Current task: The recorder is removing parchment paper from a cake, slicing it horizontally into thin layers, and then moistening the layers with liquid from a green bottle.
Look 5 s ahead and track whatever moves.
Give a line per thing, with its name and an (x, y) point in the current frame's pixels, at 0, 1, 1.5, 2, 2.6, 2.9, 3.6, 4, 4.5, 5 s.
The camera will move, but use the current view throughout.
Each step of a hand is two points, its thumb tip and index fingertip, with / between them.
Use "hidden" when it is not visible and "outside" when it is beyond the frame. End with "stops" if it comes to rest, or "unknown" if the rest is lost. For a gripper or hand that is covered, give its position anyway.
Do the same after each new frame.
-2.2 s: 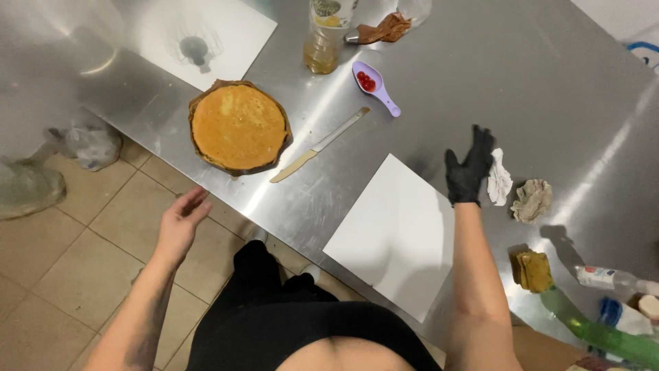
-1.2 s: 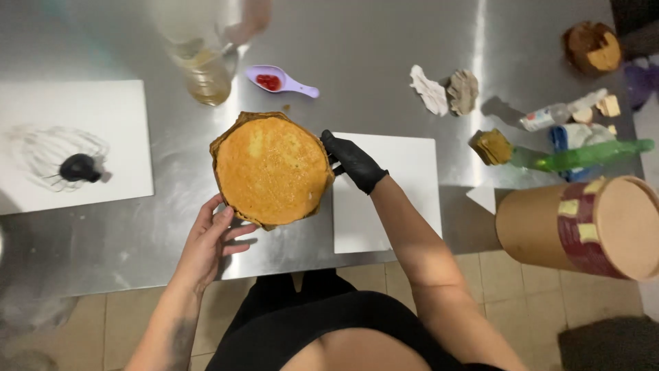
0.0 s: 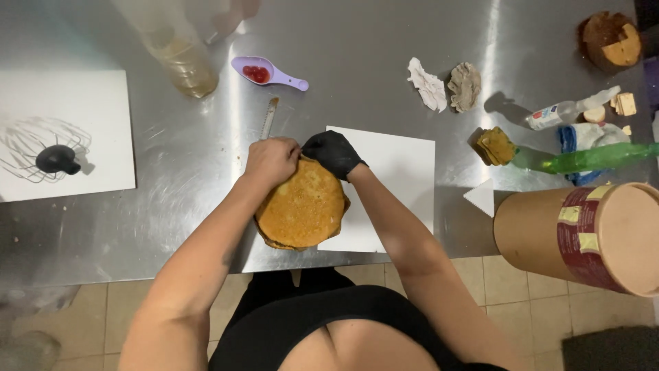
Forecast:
round yellow sponge cake: (301, 204) (288, 175) (250, 195) (242, 199) (222, 224) (233, 221) (244, 223) (229, 236) stops
brown parchment cake liner: (340, 204) (298, 138) (256, 119) (244, 131) (229, 169) (242, 157) (281, 155) (255, 168) (260, 184) (265, 166)
left hand: (297, 152)/(295, 153) (246, 184)/(248, 188) (190, 226)/(197, 227) (195, 233)/(200, 235) (178, 176)/(182, 176) (226, 183)/(234, 185) (215, 202)/(221, 201) (202, 187)/(210, 204) (225, 201)/(231, 201) (192, 206)/(206, 203)
right hand: (307, 153)/(308, 154) (305, 107)/(301, 108) (279, 84)/(278, 86) (257, 117)/(252, 131) (237, 168)/(252, 165) (247, 167)/(253, 163) (292, 128)/(278, 137) (265, 176)/(261, 173) (265, 165)/(261, 168) (291, 156)/(266, 180)

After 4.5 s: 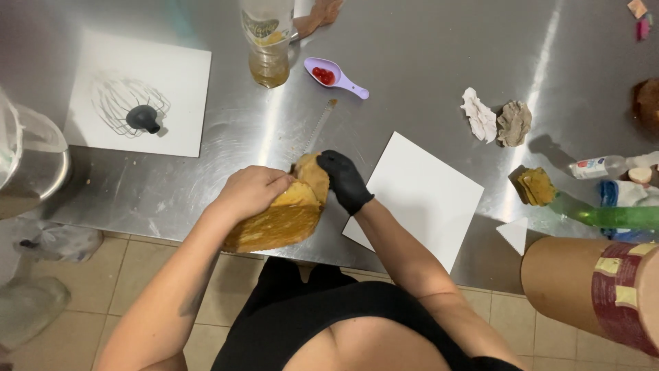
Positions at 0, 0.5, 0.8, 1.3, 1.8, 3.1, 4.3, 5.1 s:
round yellow sponge cake: (276, 218) (276, 218) (290, 212) (301, 208) (304, 207) (305, 216) (266, 206) (312, 197)
brown parchment cake liner: (312, 175) (320, 159) (327, 164) (320, 141) (335, 141) (317, 143) (322, 137) (342, 152)
left hand: (288, 182)/(289, 184) (258, 181)/(267, 181) (270, 181)/(277, 180) (309, 178)/(314, 182) (292, 182)/(297, 183) (307, 184)/(308, 184) (218, 190)/(228, 186) (247, 171)/(268, 170)
right hand: (321, 158)/(317, 160) (348, 154)/(318, 173) (331, 166)/(324, 173) (314, 162)/(319, 162) (351, 125)/(341, 132) (317, 180)/(330, 177) (318, 180)/(309, 179) (354, 174)/(346, 165)

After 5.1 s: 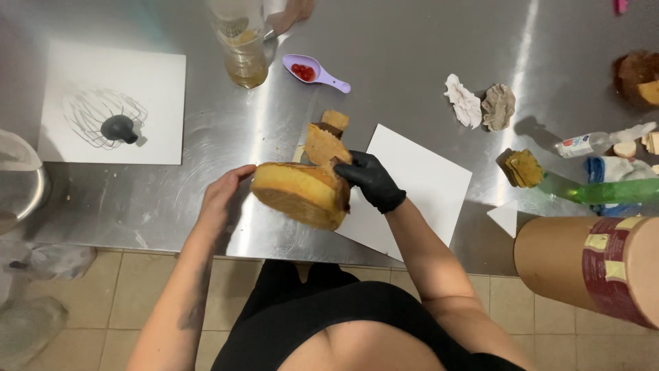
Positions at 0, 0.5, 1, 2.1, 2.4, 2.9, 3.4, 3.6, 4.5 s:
round yellow sponge cake: (299, 194) (326, 189) (323, 194) (332, 187) (313, 188) (373, 184) (399, 184) (398, 183) (407, 203)
brown parchment cake liner: (326, 146) (340, 151) (354, 149) (404, 85) stops
left hand: (229, 172)/(252, 170) (343, 189)/(302, 142) (334, 190)/(304, 145) (353, 165)/(324, 138) (322, 160)/(312, 140) (388, 161)/(365, 146) (418, 151)/(402, 177) (417, 151)/(402, 175) (416, 208)/(418, 152)
right hand: (339, 168)/(332, 159) (354, 158)/(344, 151) (378, 130)/(376, 130) (402, 179)/(388, 170) (365, 210)/(349, 202) (451, 212)/(424, 201) (479, 202)/(459, 206) (479, 199)/(458, 203) (489, 213)/(481, 196)

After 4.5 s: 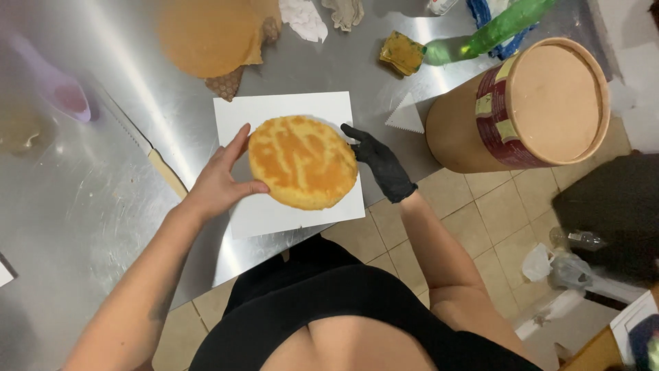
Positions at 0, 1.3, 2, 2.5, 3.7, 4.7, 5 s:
brown parchment cake liner: (214, 37) (214, 37) (214, 37) (214, 37) (204, 25) outside outside
left hand: (271, 193)/(245, 125) (266, 198)/(248, 134) (264, 197)/(248, 133) (257, 186)/(253, 144) (138, 286)/(128, 274) outside/(158, 369) outside
right hand: (358, 147)/(348, 128) (355, 148)/(342, 133) (355, 147)/(341, 133) (325, 160)/(329, 133) (239, 37)/(259, 18) outside outside

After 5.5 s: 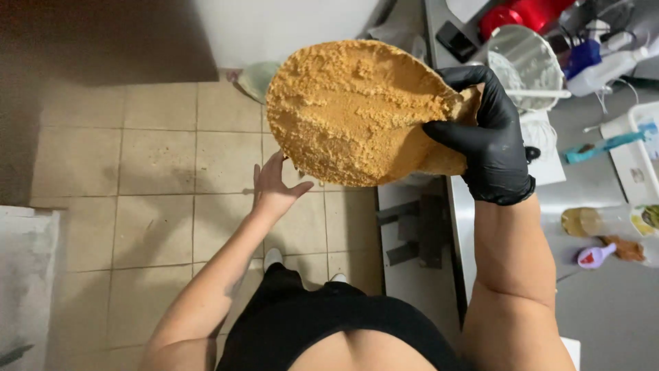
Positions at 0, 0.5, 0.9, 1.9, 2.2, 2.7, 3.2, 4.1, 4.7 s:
brown parchment cake liner: (366, 113) (283, 75) (262, 222) outside outside outside outside hidden hidden
serrated knife with cream handle: (552, 284) (552, 284) (552, 284) (552, 284) (552, 284) (552, 284) (552, 284) (545, 281) (563, 347)
left hand: (310, 185)/(283, 149) (229, 187)/(230, 174) (244, 215)/(246, 202) outside outside outside outside (396, 218)/(402, 210) (472, 227)/(478, 227)
right hand: (425, 131)/(446, 88) (334, 82)/(331, 46) (269, 194)/(245, 179) outside outside outside (155, 338)/(158, 326) (535, 286)/(563, 292) (546, 364)/(550, 355)

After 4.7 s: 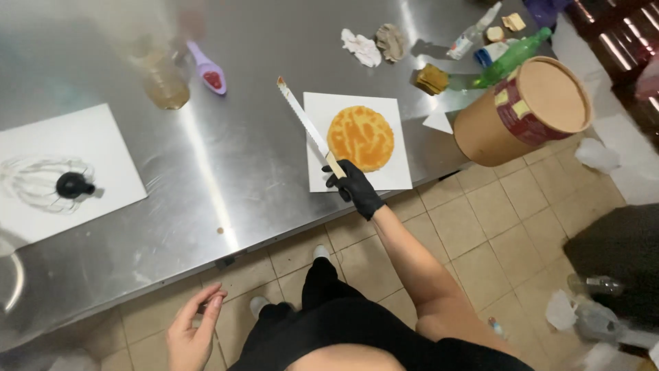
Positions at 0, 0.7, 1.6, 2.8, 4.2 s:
serrated knife with cream handle: (315, 136) (474, 125) (442, 101) (451, 102) (470, 142)
crumpled white paper towel: (361, 47) (361, 47) (361, 47) (361, 47) (385, 71)
left hand: (218, 300)/(215, 286) (371, 177)/(371, 169) (418, 78)/(417, 75) (424, 84)/(425, 83) (378, 73)/(377, 71)
right hand: (338, 179)/(329, 170) (480, 145)/(482, 129) (442, 130)/(442, 112) (448, 137)/(447, 117) (480, 169)/(467, 167)

